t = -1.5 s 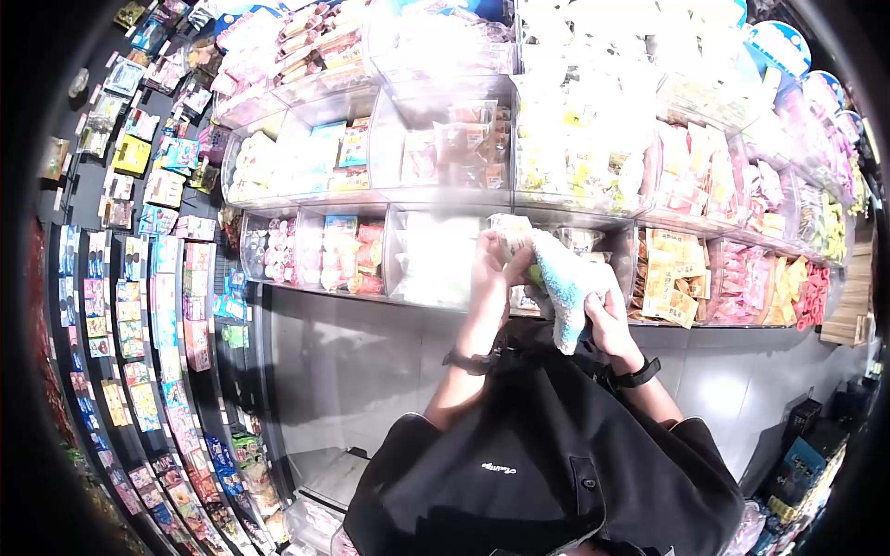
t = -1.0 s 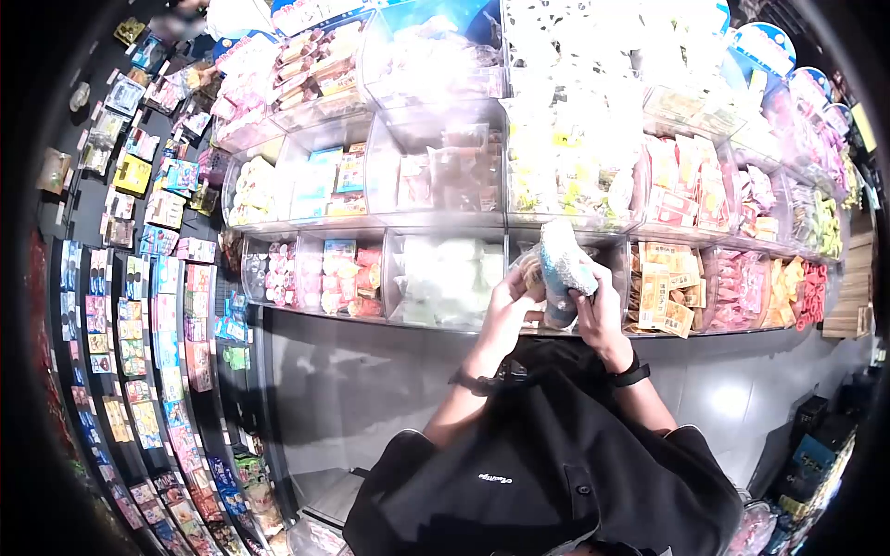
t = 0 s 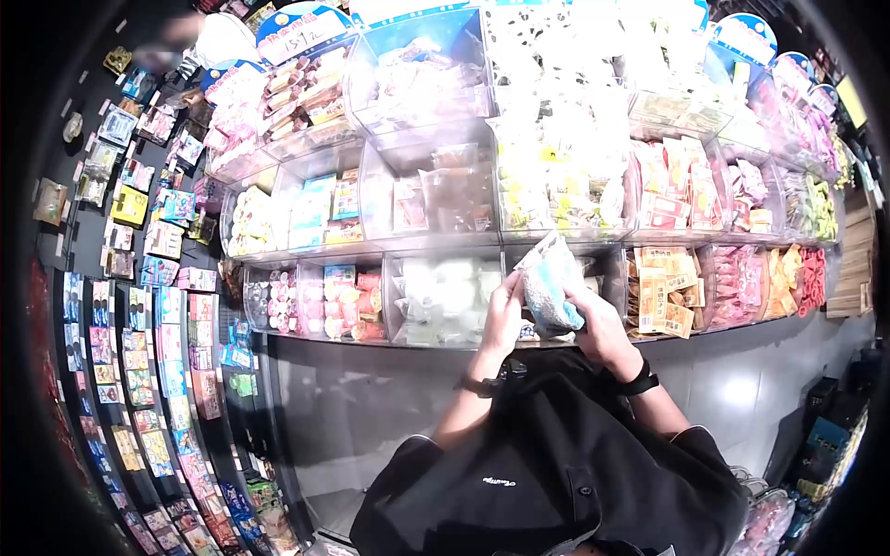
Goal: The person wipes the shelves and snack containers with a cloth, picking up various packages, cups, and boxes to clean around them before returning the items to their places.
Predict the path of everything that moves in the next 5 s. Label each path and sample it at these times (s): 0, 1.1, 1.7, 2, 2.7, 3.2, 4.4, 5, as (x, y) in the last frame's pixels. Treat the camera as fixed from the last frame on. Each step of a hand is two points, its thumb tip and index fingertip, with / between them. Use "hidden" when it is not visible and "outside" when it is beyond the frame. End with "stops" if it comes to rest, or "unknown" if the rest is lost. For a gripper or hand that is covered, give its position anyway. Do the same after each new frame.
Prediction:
blue and white cloth: (553, 292) (672, 288) (667, 284) (663, 289) (627, 285) (580, 284) (415, 306) (441, 280)
clear yellow-green snack packet: (530, 271) (547, 182) hidden hidden hidden hidden hidden hidden
clear white snack packet: hidden hidden hidden hidden hidden (417, 285) (365, 304) (390, 304)
left hand: (522, 276)/(538, 269) (550, 201)/(532, 190) (546, 225)/(513, 207) (551, 243)/(519, 223) (526, 245)/(516, 236) (448, 315)/(425, 286) (379, 329)/(365, 280) (372, 316)/(390, 277)
right hand: (583, 317)/(568, 289) (686, 299)/(689, 286) (681, 290)/(682, 273) (674, 294)/(676, 277) (647, 289)/(650, 270) (588, 324)/(586, 309) (419, 338)/(413, 324) (442, 305)/(444, 289)

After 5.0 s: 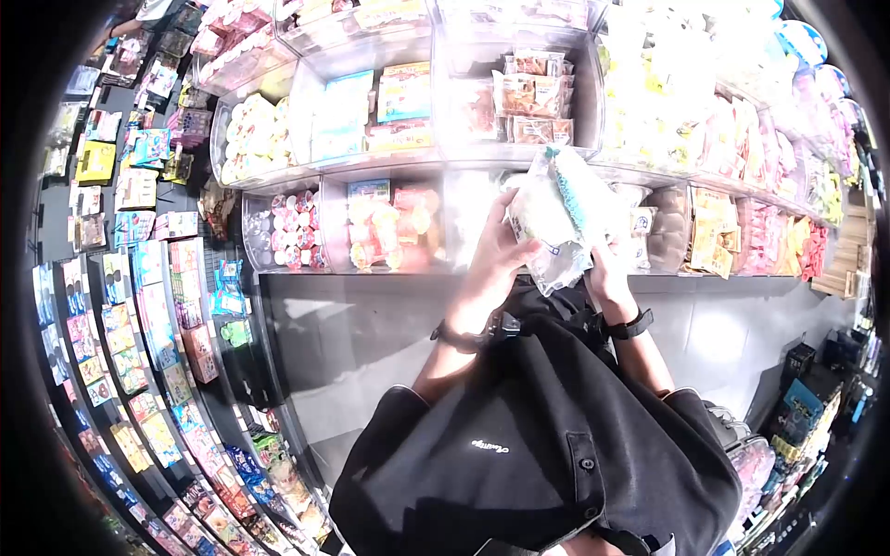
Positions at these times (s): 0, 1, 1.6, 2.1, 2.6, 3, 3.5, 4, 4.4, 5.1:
blue and white cloth: (587, 199) (592, 219) (589, 218) (589, 223) (578, 217) (573, 223) (593, 250) (610, 247) (621, 266) (612, 263)
clear white snack packet: (547, 227) (517, 198) hidden hidden hidden hidden hidden hidden hidden hidden
orange-red snack pouch: hidden hidden hidden (383, 229) (387, 228) (446, 264) (533, 276) (570, 281) (591, 294) (591, 299)
left hand: (543, 243)/(524, 191) (513, 235)/(524, 197) (385, 213)/(379, 209) (386, 213)/(373, 211) (379, 233)/(394, 218) (396, 260)/(436, 221) (524, 306)/(479, 230) (580, 303)/(531, 251) (592, 310)/(578, 288) (588, 317)/(581, 284)
right hand: (589, 229)/(587, 210) (606, 218)/(619, 202) (605, 219)/(614, 203) (606, 224)/(615, 209) (602, 221)/(604, 200) (601, 244)/(604, 213) (610, 294)/(627, 255) (615, 286)/(620, 272) (624, 287)/(626, 249) (613, 301)/(626, 271)

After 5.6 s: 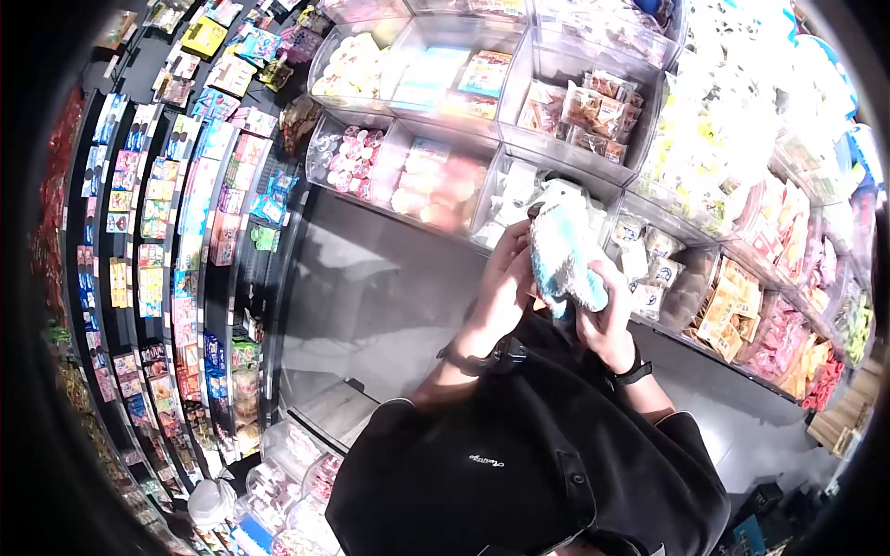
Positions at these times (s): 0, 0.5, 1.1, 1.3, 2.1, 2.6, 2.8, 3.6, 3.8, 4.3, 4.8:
blue and white cloth: (566, 252) (530, 233) (516, 195) (501, 184) (483, 178) (500, 184) (500, 183) (495, 185) (495, 188) (384, 130) (374, 128)
orange-red snack pouch: (535, 250) (502, 255) (411, 183) (407, 168) hidden hidden hidden hidden hidden hidden hidden
red snack cup with blue label: hidden hidden hidden hidden hidden hidden hidden (357, 147) (325, 127) (310, 114) (323, 106)
left hand: (529, 248)/(537, 223) (497, 228)/(505, 208) (419, 173)/(417, 171) (418, 167)/(418, 161) (340, 134)/(343, 134) (376, 142)/(373, 135) (385, 152)/(385, 149) (376, 150)/(365, 140) (339, 125)/(336, 121) (284, 109)/(320, 95) (320, 126)/(324, 89)
right hand: (580, 292)/(588, 261) (547, 271)/(545, 237) (524, 208)/(536, 184) (509, 190)/(540, 178) (485, 184)/(512, 179) (501, 192)/(526, 193) (502, 194)/(525, 195) (499, 194)/(522, 192) (497, 194)/(523, 192) (378, 146)/(399, 132) (367, 143)/(381, 124)

